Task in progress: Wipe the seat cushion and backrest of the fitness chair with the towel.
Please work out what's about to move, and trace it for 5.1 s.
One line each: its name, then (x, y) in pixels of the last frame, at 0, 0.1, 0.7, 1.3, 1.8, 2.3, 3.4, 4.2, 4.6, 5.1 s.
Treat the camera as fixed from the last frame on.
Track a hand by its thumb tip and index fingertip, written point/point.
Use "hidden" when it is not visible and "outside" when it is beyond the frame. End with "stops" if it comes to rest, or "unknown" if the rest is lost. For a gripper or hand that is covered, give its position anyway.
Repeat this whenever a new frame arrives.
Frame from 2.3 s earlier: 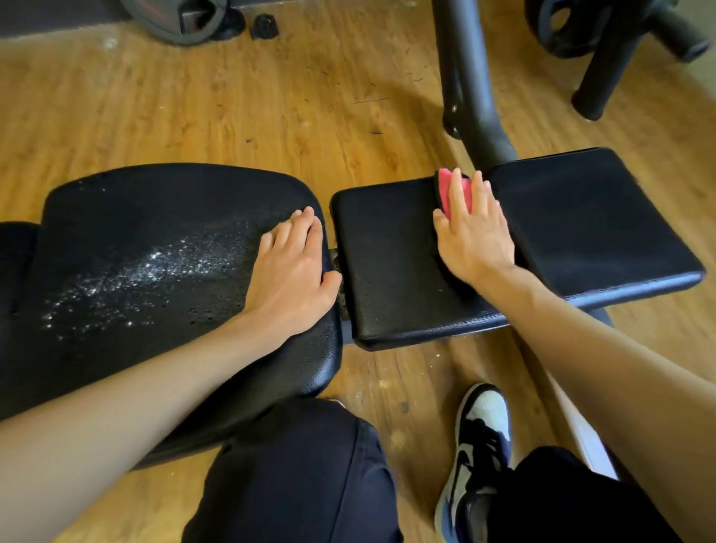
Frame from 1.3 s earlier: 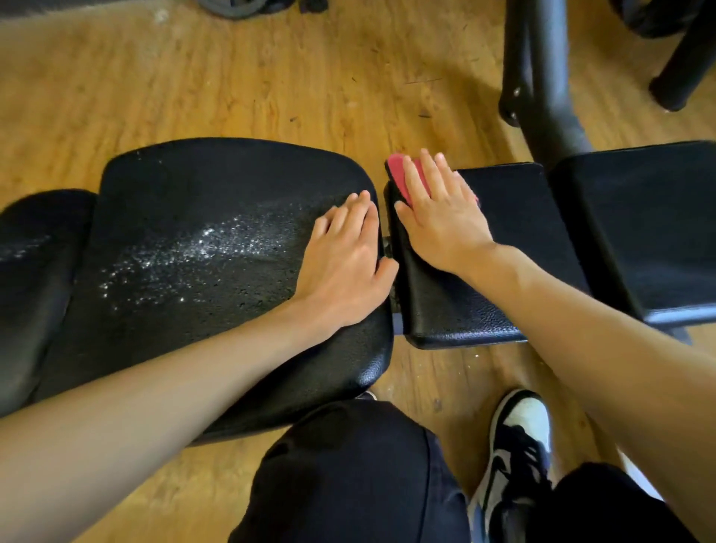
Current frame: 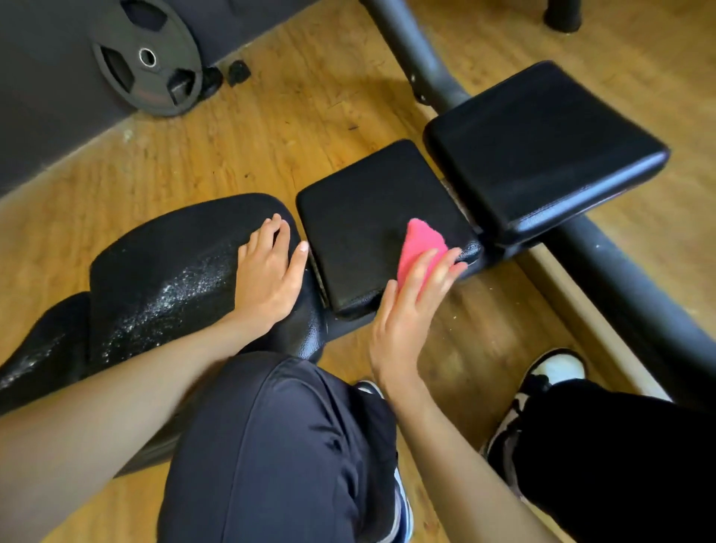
pink and gray towel: (424, 256) (389, 272) (327, 253) (318, 248) (275, 328) (258, 298) (262, 321) (263, 320) (252, 219) (249, 274)
left hand: (300, 242)/(283, 227) (301, 241)/(285, 227) (264, 235)/(270, 220) (219, 313)/(201, 277) (214, 367)/(196, 323) (218, 369)/(200, 328) (220, 365)/(202, 318) stops
right hand: (398, 277)/(428, 248) (374, 292)/(394, 263) (332, 274)/(329, 233) (323, 264)/(313, 224) (259, 360)/(281, 312) (248, 323)/(253, 288) (241, 350)/(261, 301) (237, 355)/(265, 298) (227, 241)/(255, 199) (216, 315)/(236, 269)

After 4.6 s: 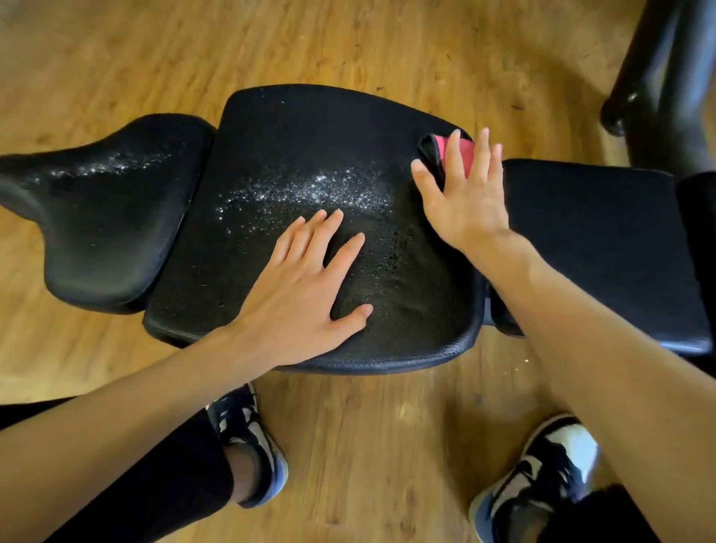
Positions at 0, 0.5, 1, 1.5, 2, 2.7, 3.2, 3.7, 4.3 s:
pink and gray towel: (451, 159) (435, 224) (434, 196) (415, 163) (395, 317) (415, 319) (268, 317) (229, 300) (337, 310)
left hand: (367, 304)/(353, 234) (365, 303)/(350, 239) (331, 288)/(324, 224) (328, 285)/(322, 223) (312, 268)/(321, 230) (263, 269)/(281, 232) (196, 275)/(228, 239) (153, 251)/(200, 231) (161, 252)/(197, 225)
right hand: (417, 168)/(461, 136) (383, 247)/(410, 205) (394, 212)/(439, 172) (349, 185)/(388, 142) (323, 361)/(364, 292) (340, 366)/(383, 293) (218, 394)/(238, 304) (155, 379)/(196, 288) (296, 371)/(317, 292)

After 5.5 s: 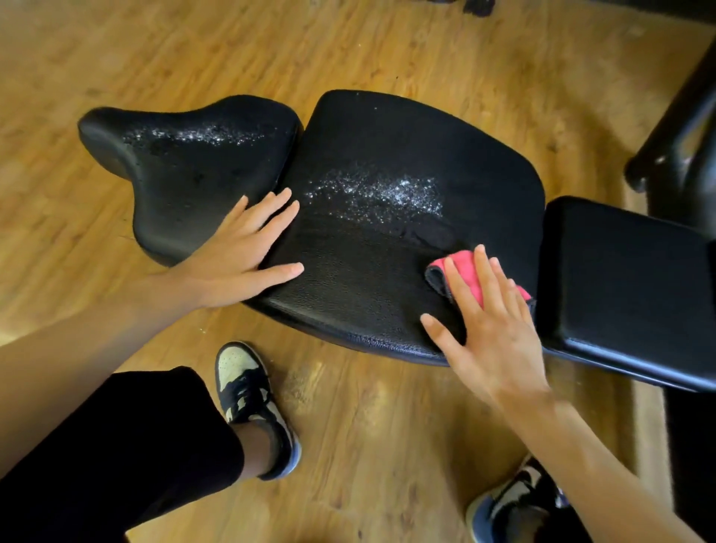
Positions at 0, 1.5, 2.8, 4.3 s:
pink and gray towel: (475, 282) (479, 201) (447, 143) (447, 276)
left hand: (298, 262)/(297, 203) (338, 286)/(362, 232) stops
right hand: (428, 313)/(448, 259) (426, 214)/(459, 177) (388, 150)/(421, 121) (391, 303)/(417, 253)

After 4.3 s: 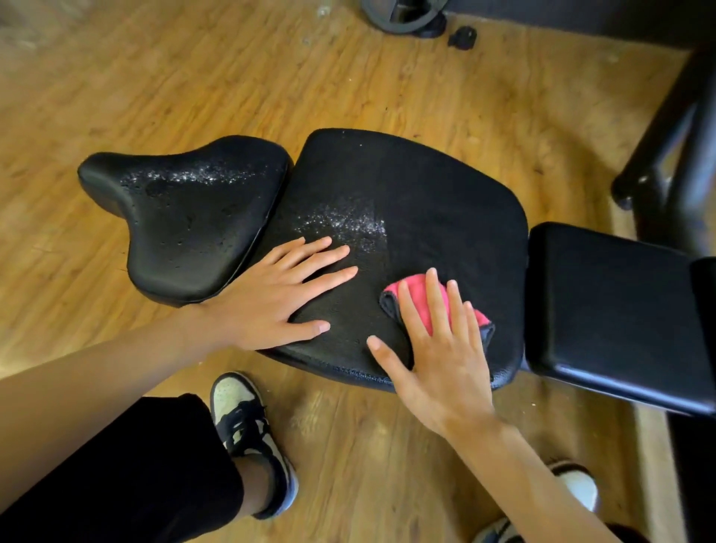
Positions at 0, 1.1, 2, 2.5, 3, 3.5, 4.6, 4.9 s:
pink and gray towel: (432, 307) (431, 307) (415, 239) (345, 284) (341, 302) (383, 224) (396, 221) (386, 153)
left hand: (332, 319)/(352, 265) (321, 317)/(333, 257) (309, 315)/(305, 250) (282, 348)/(277, 249) (265, 331)/(251, 236) (291, 309)/(263, 225) (296, 298)/(266, 224) (296, 298)/(264, 222)
right hand: (377, 336)/(403, 284) (377, 348)/(400, 283) (353, 257)/(391, 213) (274, 326)/(308, 263) (288, 345)/(310, 282) (325, 241)/(361, 198) (336, 233)/(378, 195) (320, 159)/(367, 130)

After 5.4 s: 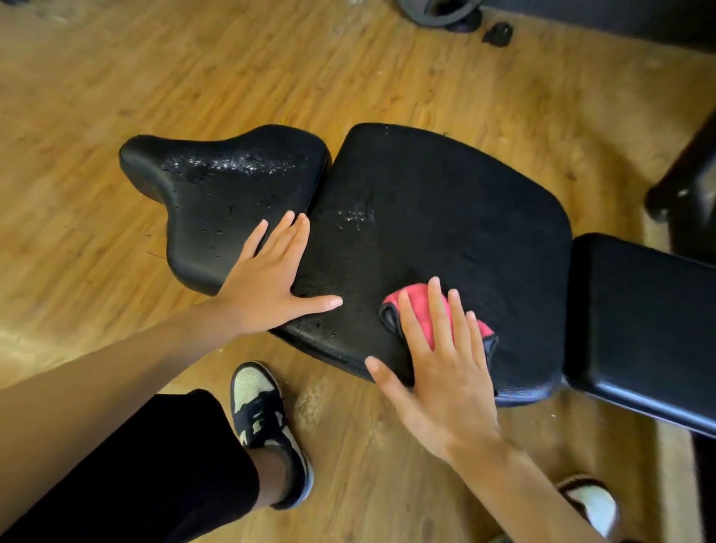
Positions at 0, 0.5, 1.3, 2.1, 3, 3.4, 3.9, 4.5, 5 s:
pink and gray towel: (435, 317) (423, 155) (414, 260) (363, 237) (350, 197) (358, 265) (357, 176) (421, 325) (338, 304)
left hand: (339, 298)/(306, 215) (339, 295)/(307, 215) (341, 296)/(306, 215) (335, 301)/(297, 221) (296, 254)/(290, 211) (284, 243)/(282, 213) (280, 238)/(271, 196) (273, 234)/(270, 198) (274, 235)/(268, 198)
right hand: (375, 356)/(403, 293) (361, 168)/(400, 131) (370, 279)/(391, 237) (307, 259)/(329, 217) (287, 217)/(317, 180) (318, 290)/(327, 244) (298, 194)/(326, 165) (370, 374)/(386, 312) (278, 358)/(302, 291)

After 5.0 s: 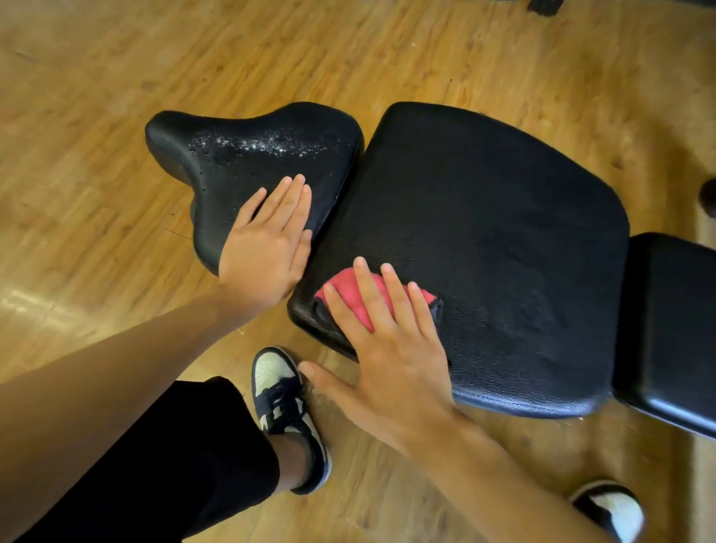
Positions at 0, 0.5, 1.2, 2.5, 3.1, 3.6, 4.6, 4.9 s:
pink and gray towel: (373, 303) (565, 356) (514, 319) (544, 138) (522, 262) (393, 333) (442, 368) (351, 326)
right hand: (309, 359)/(334, 286) (500, 387)/(518, 322) (453, 352)/(475, 285) (489, 134)/(527, 113) (451, 295)/(486, 234) (351, 425)/(350, 329) (433, 446)/(405, 373) (332, 396)/(316, 330)

